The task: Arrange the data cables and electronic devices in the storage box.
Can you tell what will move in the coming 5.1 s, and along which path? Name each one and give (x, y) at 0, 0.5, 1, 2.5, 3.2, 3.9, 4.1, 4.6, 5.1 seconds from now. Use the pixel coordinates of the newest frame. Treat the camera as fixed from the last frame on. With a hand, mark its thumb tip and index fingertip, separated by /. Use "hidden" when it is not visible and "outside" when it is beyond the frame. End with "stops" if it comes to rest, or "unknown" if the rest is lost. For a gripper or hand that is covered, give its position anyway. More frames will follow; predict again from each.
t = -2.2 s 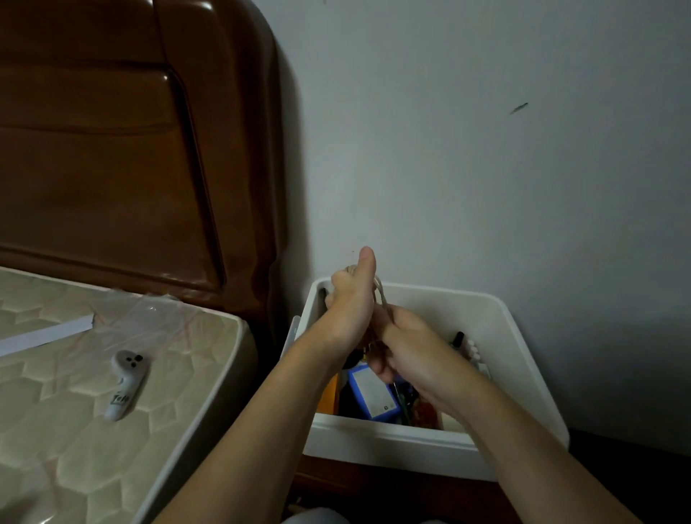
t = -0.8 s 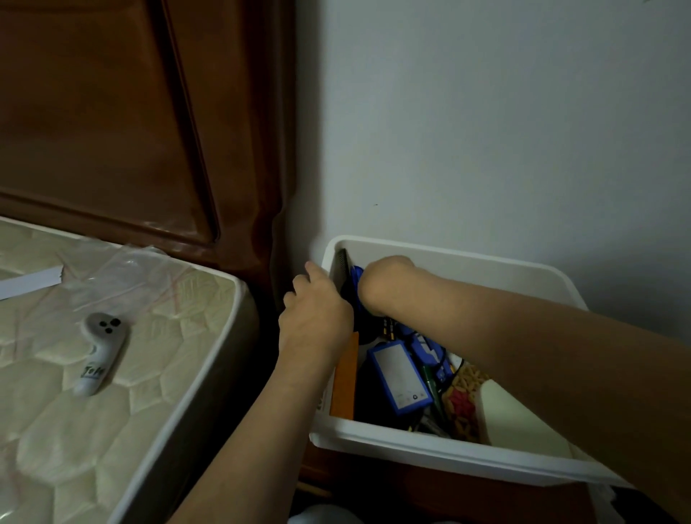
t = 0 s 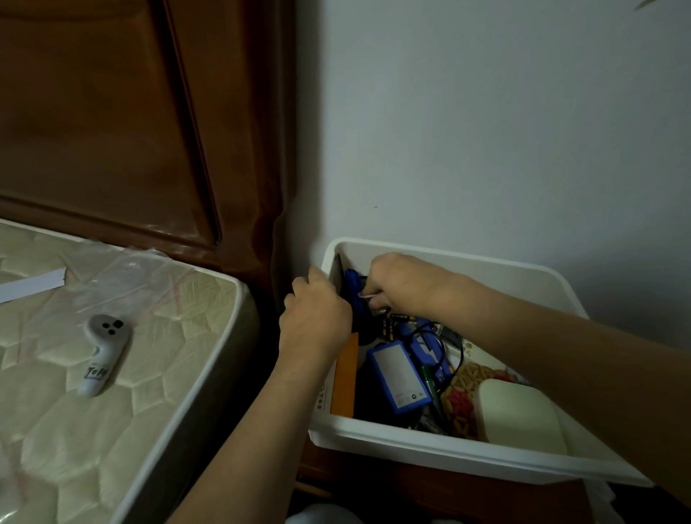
white remote control: hidden hidden (476, 348) (447, 330) (450, 341) (487, 315) (489, 305) (471, 331) (453, 342)
blue stapler: (428, 346) (428, 346) (428, 346) (434, 353) (431, 350) (438, 316) (436, 307) (439, 280) (436, 284)
left hand: (326, 298)/(323, 278) (329, 295)/(316, 269) (441, 330)/(448, 302) (418, 336)/(419, 311) (412, 342)/(407, 318) (431, 334)/(410, 314) (426, 332)/(406, 312) (437, 300)/(418, 290) (427, 300)/(410, 290)
right hand: (375, 304)/(374, 298) (377, 278)/(373, 277) (496, 358)/(486, 341) (460, 359)/(448, 325) (468, 366)/(443, 340) (471, 322)/(476, 309) (470, 300)/(477, 300) (456, 342)/(455, 334) (438, 356)/(431, 341)

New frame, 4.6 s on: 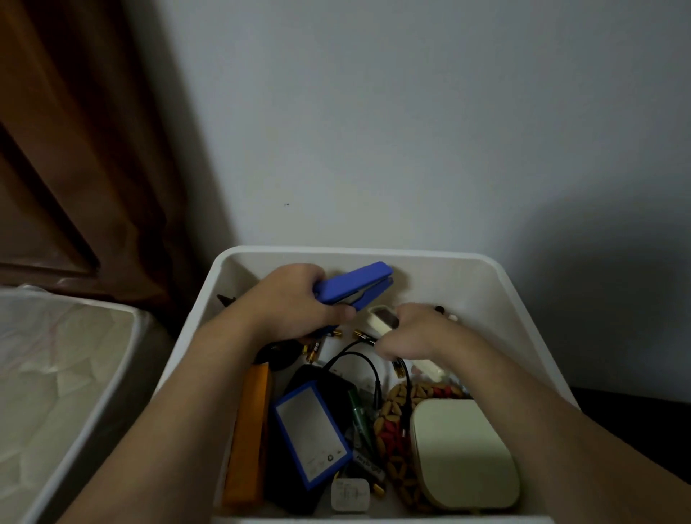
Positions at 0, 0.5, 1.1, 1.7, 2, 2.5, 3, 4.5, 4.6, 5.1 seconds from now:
white remote control: (402, 339) (381, 356) (382, 339) stops
blue stapler: (354, 285) (351, 293) (345, 289) (344, 293) (345, 295) (370, 315) (405, 289) (387, 358) (393, 372) (393, 372)
left hand: (352, 312)/(330, 301) (345, 311)/(324, 301) (340, 306)/(320, 296) (341, 310)/(321, 299) (344, 312)/(328, 293) (382, 303)/(383, 316) (356, 297)/(361, 320) (350, 366)/(360, 359) (350, 367)/(359, 357) (372, 370)/(377, 359)
right hand: (387, 355)/(388, 343) (366, 374)/(360, 356) (392, 353)/(386, 325) (392, 338)/(385, 319) (378, 322)/(390, 309) (410, 325)/(382, 281) (428, 300)/(425, 285) (422, 355)/(403, 333) (426, 342)/(408, 315) (445, 304)/(418, 300)

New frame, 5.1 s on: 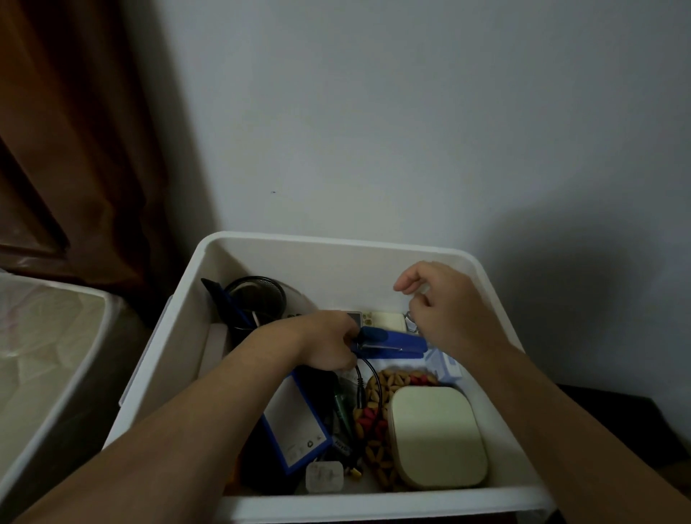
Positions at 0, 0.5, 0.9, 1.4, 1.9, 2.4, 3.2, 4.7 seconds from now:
small green tube: (342, 412) (342, 412) (342, 412) (354, 336) (384, 292) (422, 303) (420, 316) hidden
blue power bank with black cables: (295, 423) (295, 423) (295, 423) (295, 423) (295, 423) (295, 423) (295, 423) (407, 341)
flat black case: (266, 462) (266, 462) (266, 462) (266, 462) (266, 462) (266, 462) (266, 462) (303, 427)
left hand: (354, 358)/(358, 348) (347, 244)/(343, 264) (315, 331)/(303, 349) (321, 298)/(323, 335) (346, 342)/(365, 317) (332, 354)/(339, 325) (296, 355)/(334, 319) (319, 423)/(284, 342)
right hand: (426, 296)/(402, 291) (412, 277)/(408, 267) (325, 389)/(355, 378) (365, 331)/(369, 326) (367, 332)/(375, 296) (427, 292)/(429, 288) (416, 304)/(425, 294) (384, 320)/(395, 318)

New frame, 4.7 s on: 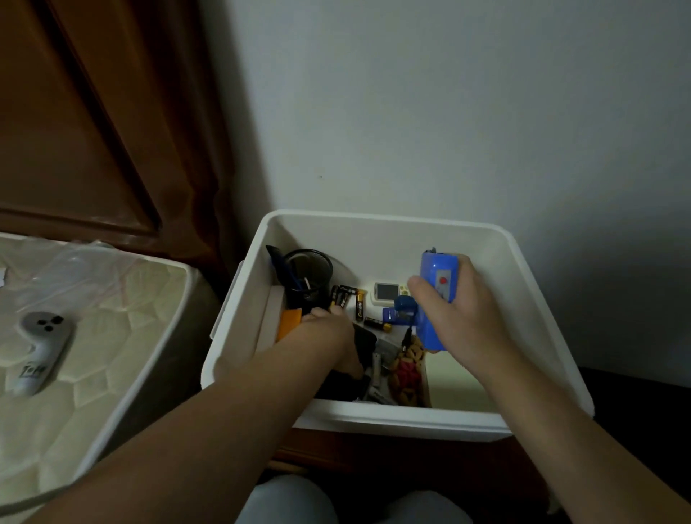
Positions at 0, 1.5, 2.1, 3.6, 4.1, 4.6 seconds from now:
blue power bank with black cables: (437, 297) (426, 302) (423, 305) (421, 309) (422, 308) (442, 293)
flat black case: (348, 373) (349, 391) stops
left hand: (361, 373)/(331, 307) (364, 348)/(336, 309) (370, 342)/(331, 309) (379, 377)/(386, 328) unknown
right hand: (417, 277)/(428, 279) (404, 283)/(414, 275) (399, 284)/(413, 284) (393, 286)/(409, 282) (394, 285)/(411, 280) (419, 266)/(436, 268)

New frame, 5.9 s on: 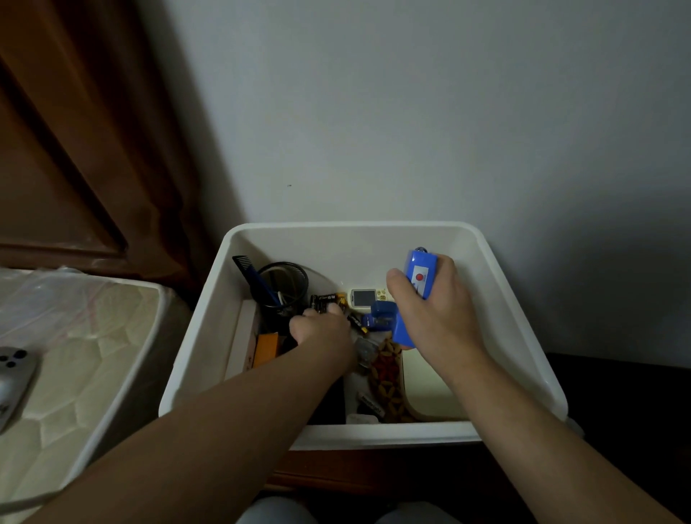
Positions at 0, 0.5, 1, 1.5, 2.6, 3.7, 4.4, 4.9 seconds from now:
blue power bank with black cables: (416, 295) (414, 296) (414, 298) (421, 292) (506, 298) (509, 300) (500, 301) (486, 301)
flat black case: (329, 402) (329, 402) (327, 384) (318, 394) (298, 379) stops
left hand: (346, 356)/(327, 313) (351, 355)/(342, 316) (318, 414)/(325, 335) (334, 394)/(328, 327) (405, 393)/(393, 370) (410, 350)/(405, 353) (415, 341)/(411, 341) (270, 321)/(285, 313)
right hand: (393, 271)/(411, 275) (393, 274)/(409, 275) (391, 274)/(409, 277) (401, 263)/(412, 273) (463, 305)/(523, 268) (466, 305)/(525, 270) (461, 308)/(516, 273) (446, 315)/(492, 275)

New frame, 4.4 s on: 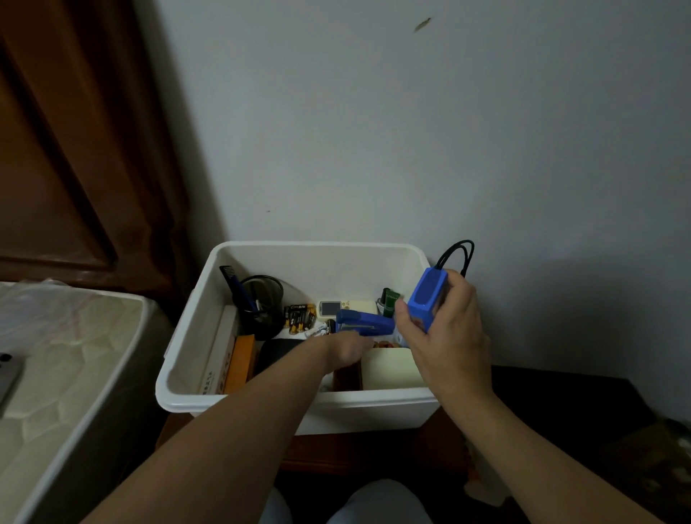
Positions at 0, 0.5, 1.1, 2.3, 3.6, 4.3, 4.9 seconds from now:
blue power bank with black cables: (426, 299) (415, 298) (326, 280) (295, 307) (292, 293) (289, 282) (287, 278)
black and gold battery: hidden hidden hidden hidden (327, 380) (367, 331) (360, 331)
white battery: hidden hidden hidden hidden (324, 369) (310, 373) (324, 348)
left hand: (371, 341)/(369, 343) (251, 313)/(263, 308) (311, 322)/(306, 269) (297, 297)/(287, 283) (290, 281)/(280, 267) (280, 271)/(277, 261) (278, 270)/(272, 259)
right hand: (399, 304)/(438, 279) (386, 309)/(419, 279) (297, 252)/(343, 256) (320, 389)/(320, 378) (309, 361)/(310, 360) (348, 316)/(335, 316) (327, 384)/(323, 353)

